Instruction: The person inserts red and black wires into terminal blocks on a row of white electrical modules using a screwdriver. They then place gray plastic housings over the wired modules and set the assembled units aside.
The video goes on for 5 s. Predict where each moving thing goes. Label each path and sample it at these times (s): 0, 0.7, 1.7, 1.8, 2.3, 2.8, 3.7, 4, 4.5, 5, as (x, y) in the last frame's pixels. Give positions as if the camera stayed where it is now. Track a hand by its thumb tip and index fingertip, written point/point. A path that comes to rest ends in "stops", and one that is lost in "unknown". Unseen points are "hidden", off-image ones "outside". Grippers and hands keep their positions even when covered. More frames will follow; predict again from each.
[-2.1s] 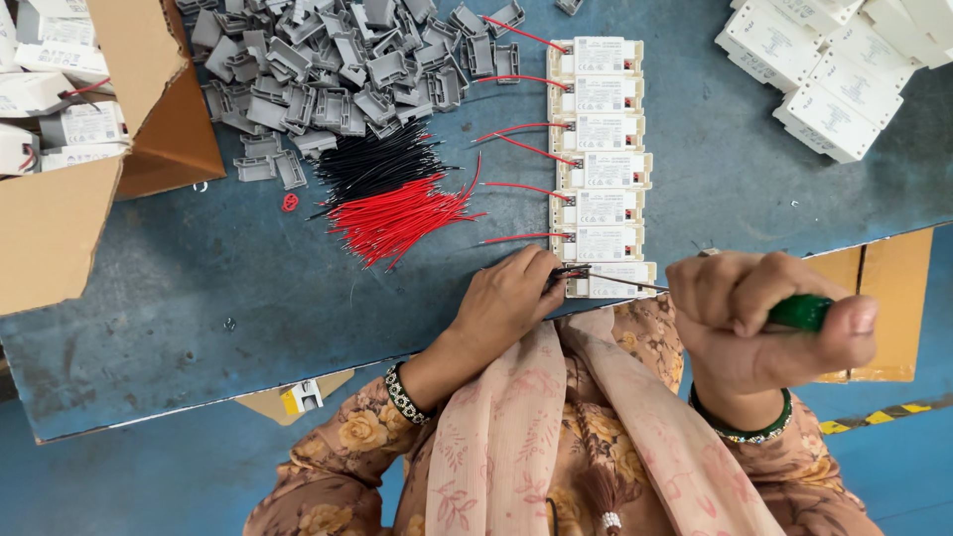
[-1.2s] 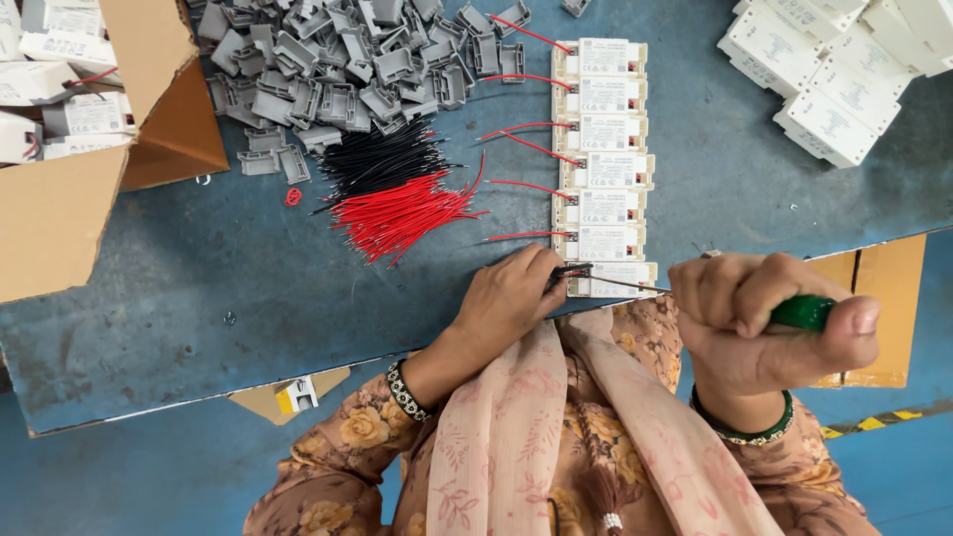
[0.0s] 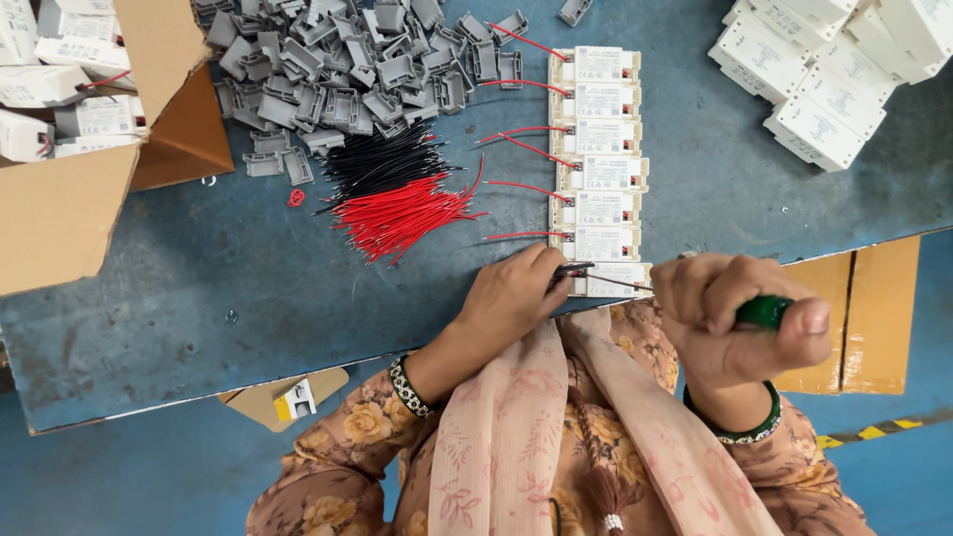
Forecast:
green-handled screwdriver: (756, 310) (849, 319) (812, 241) (814, 237) (773, 238) (776, 242) (768, 250) (739, 261) (735, 266) (736, 270)
small bunch of black wires: (566, 271) (549, 242) (536, 231) (537, 230) (545, 265) (554, 224) (550, 223) (554, 227) (562, 230) (563, 228)
left hand: (567, 282)/(553, 272) (543, 249)/(551, 234) (550, 237)/(543, 228) (545, 238)/(541, 227) (554, 274)/(561, 259) (564, 237)/(568, 219) (555, 239)/(551, 223) (556, 240)/(551, 223) (559, 244)/(554, 225) (563, 243)/(557, 224)
right hand: (831, 306)/(725, 328) outside/(795, 336) (911, 232)/(766, 270) (914, 229)/(767, 266) (859, 227)/(735, 264) (860, 237)/(735, 267) (849, 243)/(728, 275) (823, 260)/(707, 285) (813, 262)/(705, 286) (811, 267)/(703, 289)

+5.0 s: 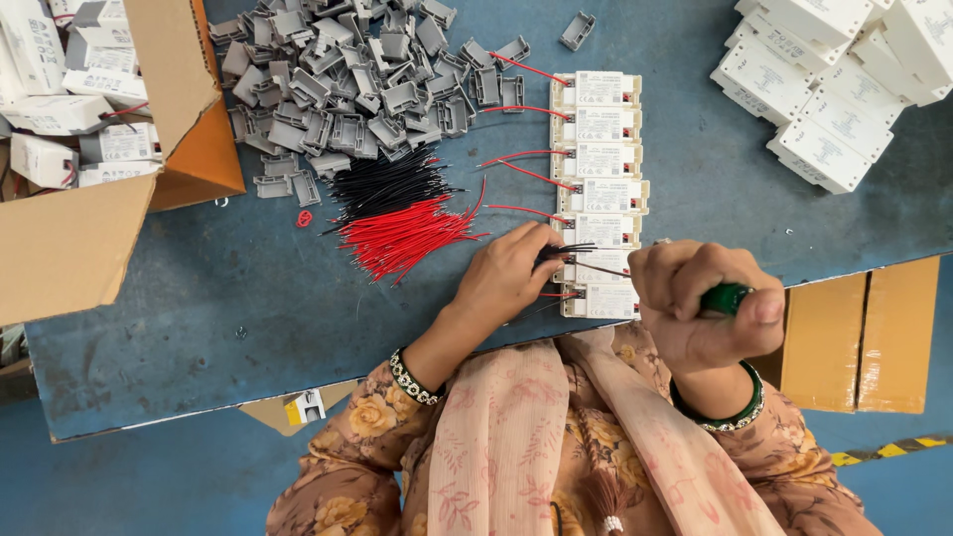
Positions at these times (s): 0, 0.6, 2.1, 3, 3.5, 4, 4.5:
green-handled screwdriver: (718, 296) (774, 231) (713, 233) (775, 214) (762, 178) (749, 168) (747, 167)
small bunch of black wires: (560, 250) (549, 225) (540, 221) (508, 199) (535, 188) stops
left hand: (561, 264)/(554, 247) (539, 227)/(541, 218) (545, 230)/(535, 220) (510, 191)/(501, 193) (549, 195)/(536, 181) (545, 190)/(541, 183) (547, 199)/(543, 189)
right hand: (784, 295)/(689, 312) (860, 227)/(737, 259) (782, 222)/(686, 259) (864, 205)/(734, 237) (848, 168)/(727, 203) (828, 154)/(715, 194) (826, 154)/(715, 193)

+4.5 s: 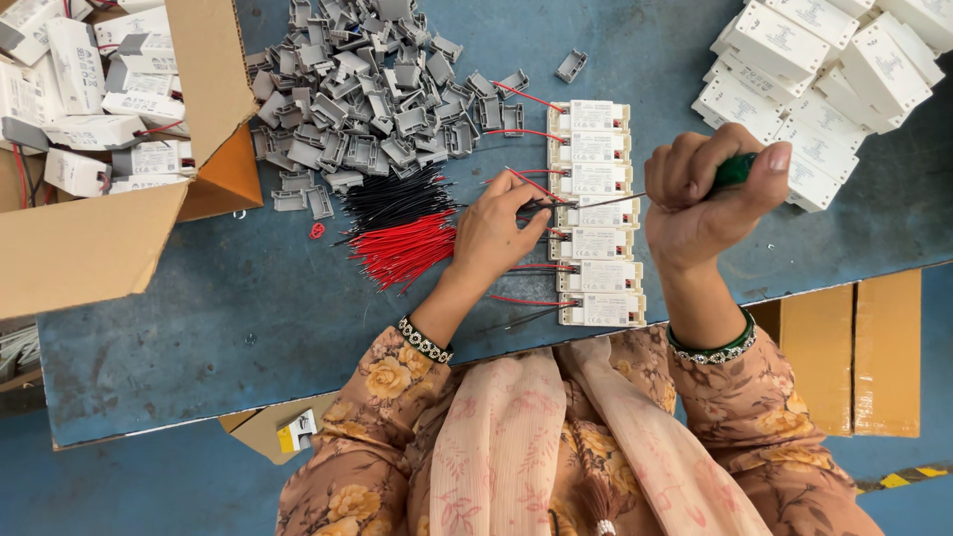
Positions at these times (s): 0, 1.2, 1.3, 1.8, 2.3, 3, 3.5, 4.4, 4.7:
green-handled screwdriver: (727, 173) (709, 181) (706, 184) (700, 186) (699, 189) (724, 163) (758, 136) (720, 118) (694, 120)
small bunch of black wires: (536, 207) (537, 204) (537, 205) (539, 206) (541, 199) (490, 140) (528, 166) stops
left hand: (548, 213)/(544, 204) (549, 213)/(537, 201) (548, 213)/(536, 202) (551, 209)/(539, 204) (553, 204)/(544, 196) (500, 143)/(501, 146) (543, 173)/(530, 170) stops
right hand: (791, 157)/(701, 199) (768, 157)/(686, 206) (763, 160)/(684, 210) (756, 163)/(681, 211) (757, 168)/(679, 202) (785, 143)/(697, 191) (833, 114)/(723, 166) (780, 84)/(695, 146) (752, 91)/(677, 150)

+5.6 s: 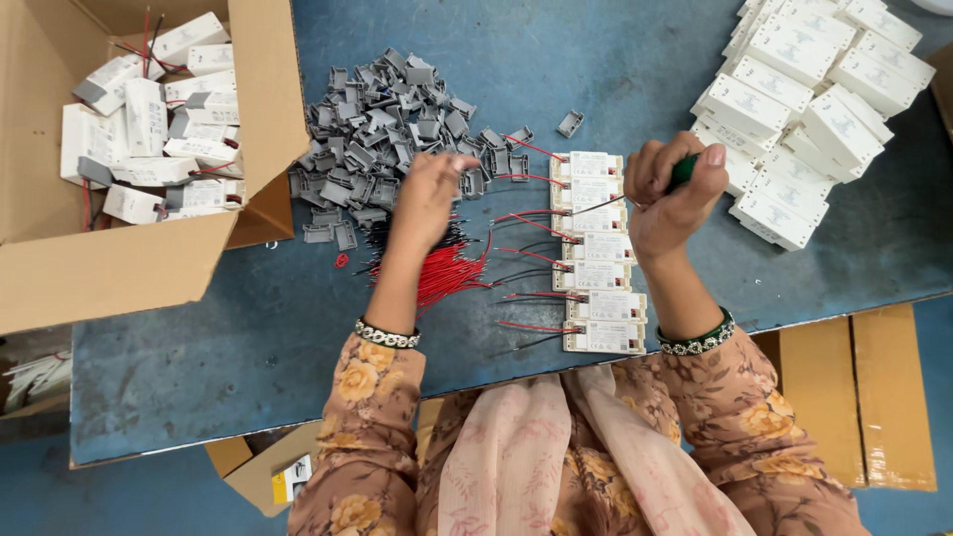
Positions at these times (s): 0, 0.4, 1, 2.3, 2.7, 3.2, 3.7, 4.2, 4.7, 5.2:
green-handled screwdriver: (682, 170) (694, 152) (698, 112) (671, 123) (670, 119) (666, 120) (696, 102) (707, 80) (683, 83) (667, 87)
small bunch of black wires: (515, 173) (506, 154) (538, 178) (548, 184) (550, 184) (551, 185) hidden hidden hidden hidden
left hand: (458, 161)/(474, 162) (508, 164)/(518, 143) (546, 186)/(540, 178) (552, 188)/(541, 183) (552, 189)/(539, 186) (554, 185)/(541, 183) (534, 166)/(539, 168) (552, 151)/(554, 135) stops
right hand: (720, 149)/(666, 187) (740, 125)/(680, 168) (744, 82)/(680, 135) (708, 92)/(658, 141) (708, 88)/(660, 138) (704, 87)/(654, 140) (743, 69)/(680, 126) (757, 45)/(691, 97) (725, 50)/(671, 101) (706, 52)/(655, 106)

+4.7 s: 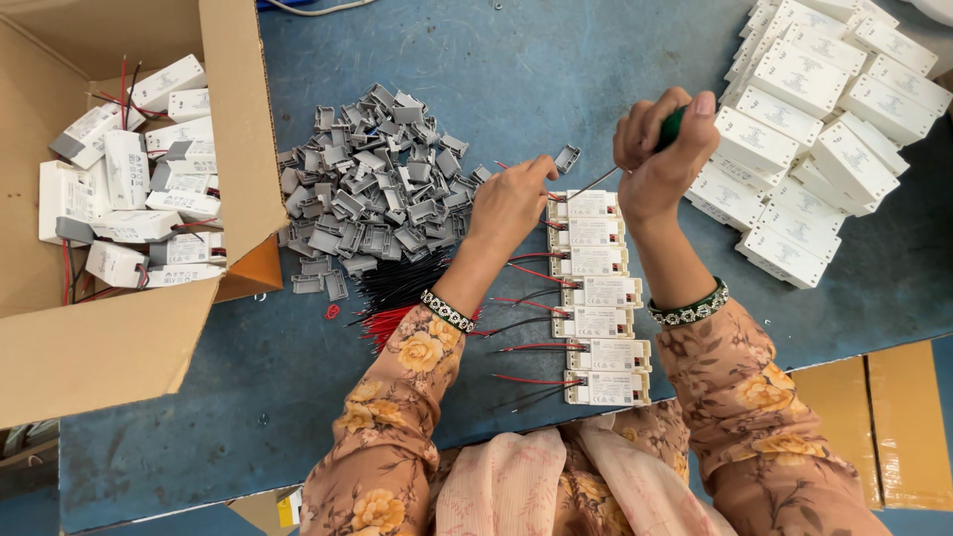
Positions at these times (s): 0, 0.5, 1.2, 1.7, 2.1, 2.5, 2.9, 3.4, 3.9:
green-handled screwdriver: (670, 128) (653, 134) (796, 156) (770, 289) (719, 282) (669, 283) stops
handful of gray plastic covers: hidden hidden hidden hidden hidden (447, 200) (424, 202) (529, 328) (522, 344)
gray plastic cover: hidden hidden hidden hidden hidden hidden hidden (551, 329) (577, 331)
left hand: (543, 191)/(548, 174) (548, 194)/(549, 175) (536, 197)/(533, 186) (442, 218)/(432, 199) (495, 229)/(495, 194) (465, 210)/(462, 204) (422, 184)/(423, 179) (497, 312)/(515, 305) (507, 313)/(521, 312)
right hand: (709, 99)/(659, 145) (690, 102)/(644, 150) (861, 153)/(766, 177) (835, 303)/(800, 306) (737, 302)/(735, 299) (730, 310)/(718, 301) (733, 296)/(719, 297) (557, 352)/(551, 313) (585, 346)/(593, 333)

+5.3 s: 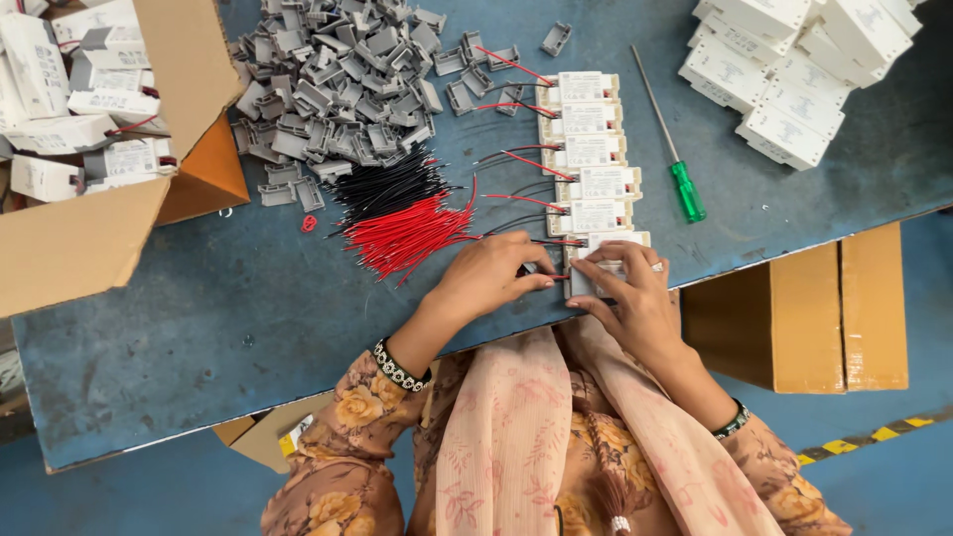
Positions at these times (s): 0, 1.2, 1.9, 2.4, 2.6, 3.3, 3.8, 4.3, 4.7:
white electrical module: (603, 280) (603, 277) (602, 279) (653, 269) (640, 275) (639, 308) (632, 283) outside (45, 45)
handful of gray plastic covers: (529, 270) hidden hidden (548, 268) (585, 287) (579, 294) (574, 300) (50, 166) (544, 303)
gray plastic cover: (581, 281) (596, 289) (591, 285) hidden hidden hidden hidden hidden outside
left hand: (550, 285)/(546, 271) (580, 295)/(573, 258) (578, 297)/(568, 271) (591, 273)/(594, 263) (619, 318)/(612, 264) (608, 316)/(607, 282) (613, 316)/(595, 273) (64, 113)/(72, 99) (549, 282)/(570, 258)
right hand: (573, 306)/(578, 261) (577, 299)/(589, 259) (572, 290)/(581, 267) (662, 274)/(655, 250) (685, 282)/(675, 255) (612, 324)/(628, 295) (636, 340)/(655, 253) (660, 273)/(668, 251) (609, 286)/(614, 259)

